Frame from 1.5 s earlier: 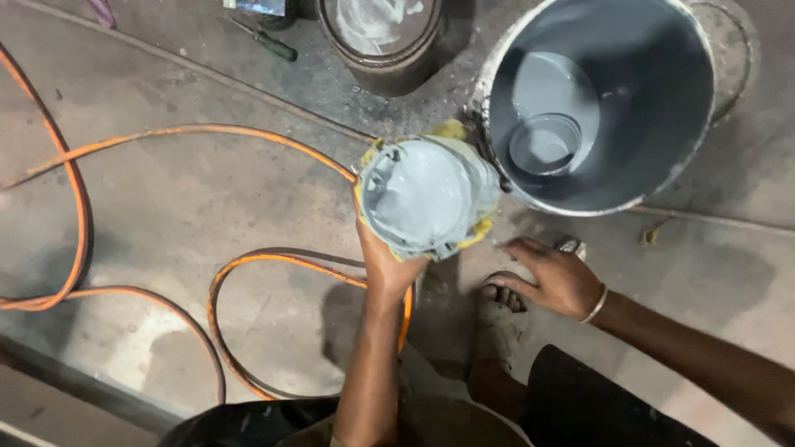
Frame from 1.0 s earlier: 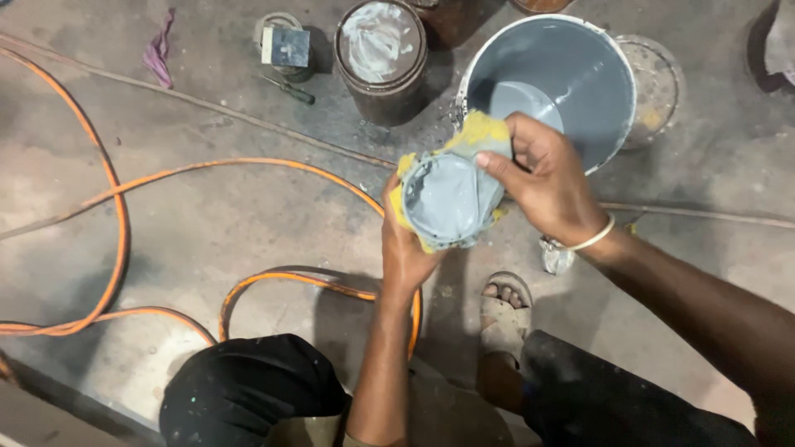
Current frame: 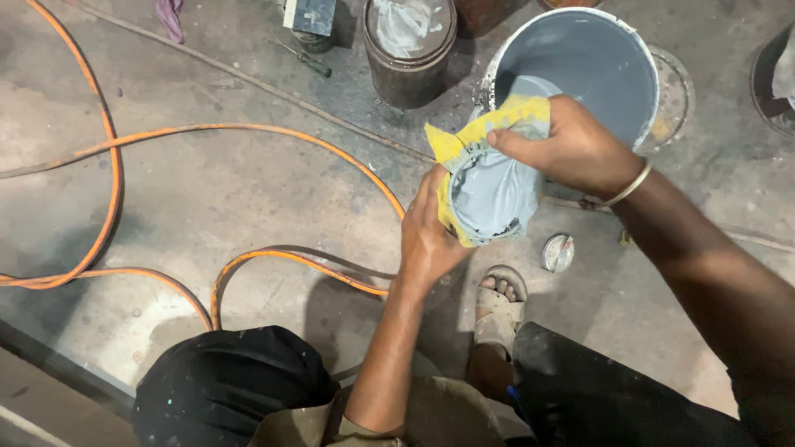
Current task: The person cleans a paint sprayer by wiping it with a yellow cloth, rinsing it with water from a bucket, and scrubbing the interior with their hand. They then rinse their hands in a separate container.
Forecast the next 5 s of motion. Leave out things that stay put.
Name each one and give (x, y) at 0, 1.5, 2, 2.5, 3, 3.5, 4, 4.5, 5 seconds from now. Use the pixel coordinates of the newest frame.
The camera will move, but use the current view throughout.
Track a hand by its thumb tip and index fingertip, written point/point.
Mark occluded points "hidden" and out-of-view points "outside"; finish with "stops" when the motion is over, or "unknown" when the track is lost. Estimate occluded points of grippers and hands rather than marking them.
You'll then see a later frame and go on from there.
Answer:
metal paint spray gun with cup: (489, 196) (488, 150) (483, 163) (487, 174) (483, 180) (470, 178) (467, 160) (451, 166) (418, 169)
paint-stained yellow cloth: (491, 168) (459, 201) (496, 180) (533, 195) (475, 190) (522, 173) (472, 223) (551, 229) (481, 94)
left hand: (488, 225)/(440, 162) (469, 185)/(452, 140) (491, 210)/(440, 147) (491, 214)/(454, 140) (501, 220)/(465, 157) (488, 218)/(436, 146) (458, 190)/(420, 133) (475, 201)/(405, 138) (437, 202)/(365, 145)
right hand: (494, 140)/(487, 144) (466, 226)/(466, 186) (492, 193)/(501, 170) (507, 191)/(522, 166) (479, 208)/(469, 153) (501, 188)/(498, 144) (484, 226)/(445, 213) (507, 214)/(547, 192) (474, 112)/(467, 66)

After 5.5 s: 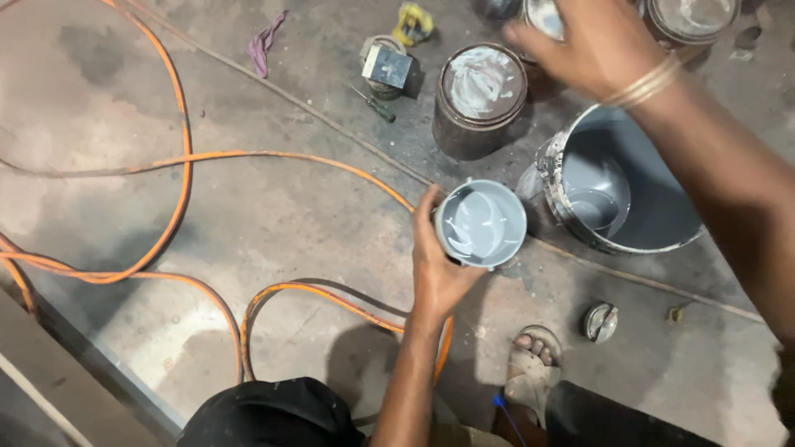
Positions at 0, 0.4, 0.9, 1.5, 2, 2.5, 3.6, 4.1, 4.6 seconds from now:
metal paint spray gun with cup: (479, 226) (548, 174) (569, 142) (583, 139) (500, 172) (455, 183) (437, 186) (454, 183) (481, 195)
left hand: (496, 256)/(437, 189) (536, 222)/(543, 130) (552, 141)/(601, 105) (558, 127)/(622, 95) (512, 204)/(480, 137) (468, 210)/(426, 158) (458, 211)/(409, 165) (478, 207)/(430, 159) (504, 222)/(457, 164)
right hand: (537, 63)/(551, 12) (648, 181)/(657, 151) (666, 191)/(674, 169) (599, 268)/(616, 223) (583, 186)/(593, 151) (448, 126)/(461, 49) (503, 81)/(517, 65) unknown

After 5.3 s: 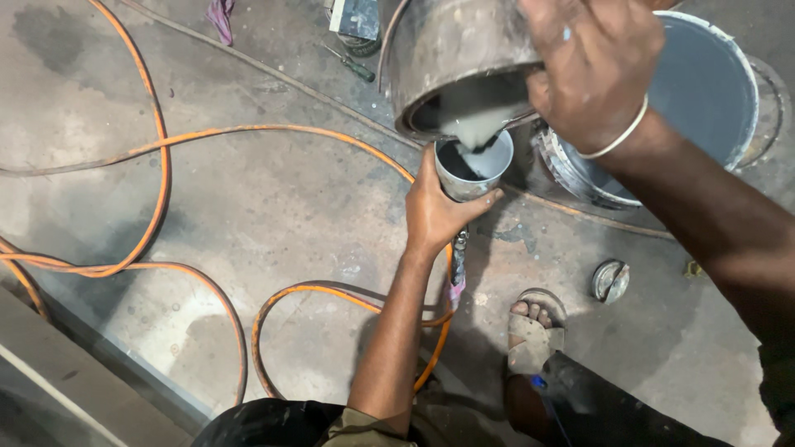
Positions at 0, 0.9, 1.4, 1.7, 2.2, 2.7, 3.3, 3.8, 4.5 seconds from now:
metal paint spray gun with cup: (471, 166) (440, 159) (477, 171) (491, 198) (494, 202) (488, 200) (494, 194) (489, 203) (496, 196)
brown metal can: (462, 65) (457, 55) (438, 51) stops
left hand: (500, 194)/(450, 144) (457, 189)/(407, 136) (487, 210)/(448, 145) (498, 232)/(479, 165) (495, 236)/(475, 167) (492, 235)/(473, 166) (498, 229)/(465, 165) (498, 235)/(473, 170) (505, 227)/(471, 164)
right hand: (554, 60)/outside (490, 52)/(504, 34) (484, 232)/(481, 205) (532, 223)/(527, 214) (525, 236)/(524, 223) (533, 217)/(522, 208) (500, 259)/(490, 209) (539, 202)/(541, 199) (487, 237)/(506, 217)

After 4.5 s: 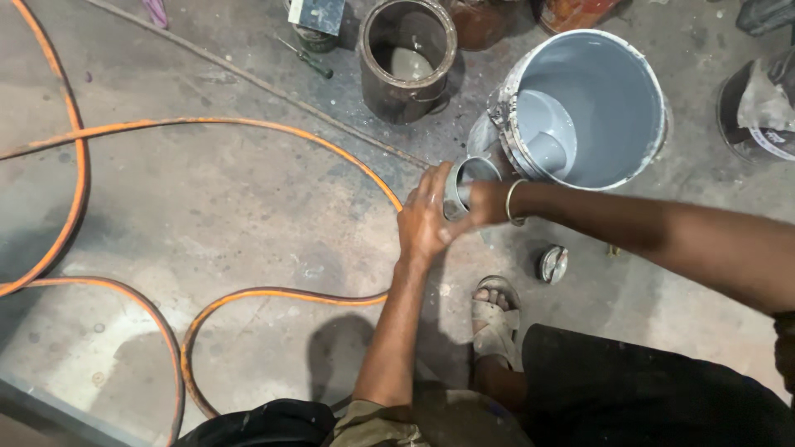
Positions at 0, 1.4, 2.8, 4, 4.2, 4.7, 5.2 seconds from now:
right hand: (457, 228)/(467, 211) (499, 212)/(486, 196) (466, 187)/(444, 162) (498, 203)/(476, 193) (467, 220)/(468, 197) (484, 238)/(471, 209) (497, 201)/(497, 196)

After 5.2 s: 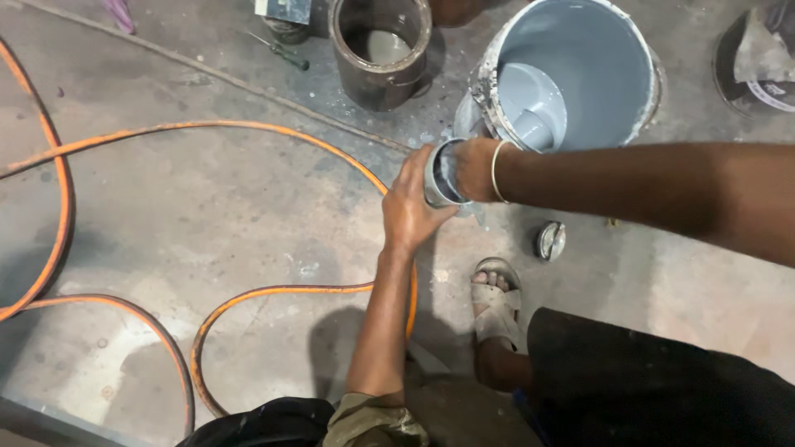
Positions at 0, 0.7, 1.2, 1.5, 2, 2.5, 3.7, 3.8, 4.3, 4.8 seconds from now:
right hand: (477, 187)/(477, 183) (476, 208)/(464, 201) (477, 190)/(474, 188) (482, 201)/(466, 189) (423, 150)/(424, 168) (476, 188)/(469, 180) (479, 186)/(465, 180) (489, 205)/(471, 189) (448, 222)/(450, 199) (477, 194)/(484, 191)

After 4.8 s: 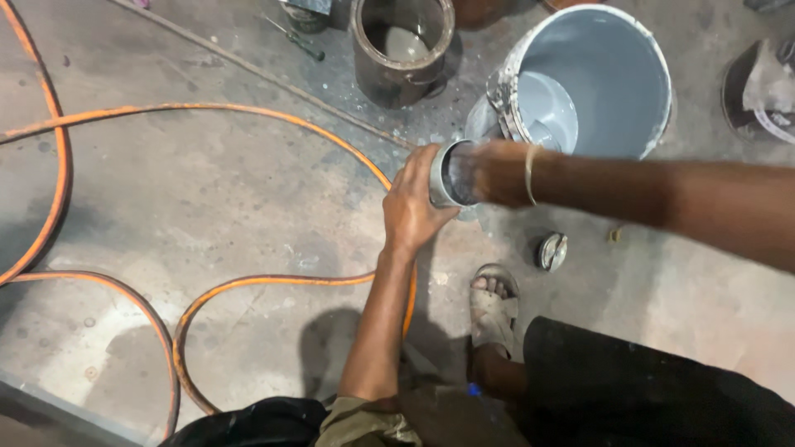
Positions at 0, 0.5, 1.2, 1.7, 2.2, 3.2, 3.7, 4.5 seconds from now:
metal paint spray gun with cup: (450, 174) (454, 164) (492, 142) (509, 131) (507, 142) (445, 158) (459, 150) (563, 91)
left hand: (457, 205)/(432, 144) (459, 199)/(431, 136) (521, 177)/(470, 110) (459, 164)/(446, 147) (451, 154)/(446, 146) (411, 173)/(411, 172) (409, 166)/(410, 164) (578, 93)/(574, 47)
right hand: (485, 190)/(492, 187) (516, 161)/(477, 148) (436, 205)/(443, 186) (469, 174)/(473, 166) (462, 188)/(462, 178) (426, 207)/(432, 193) (438, 200)/(434, 187) (540, 133)/(494, 112)

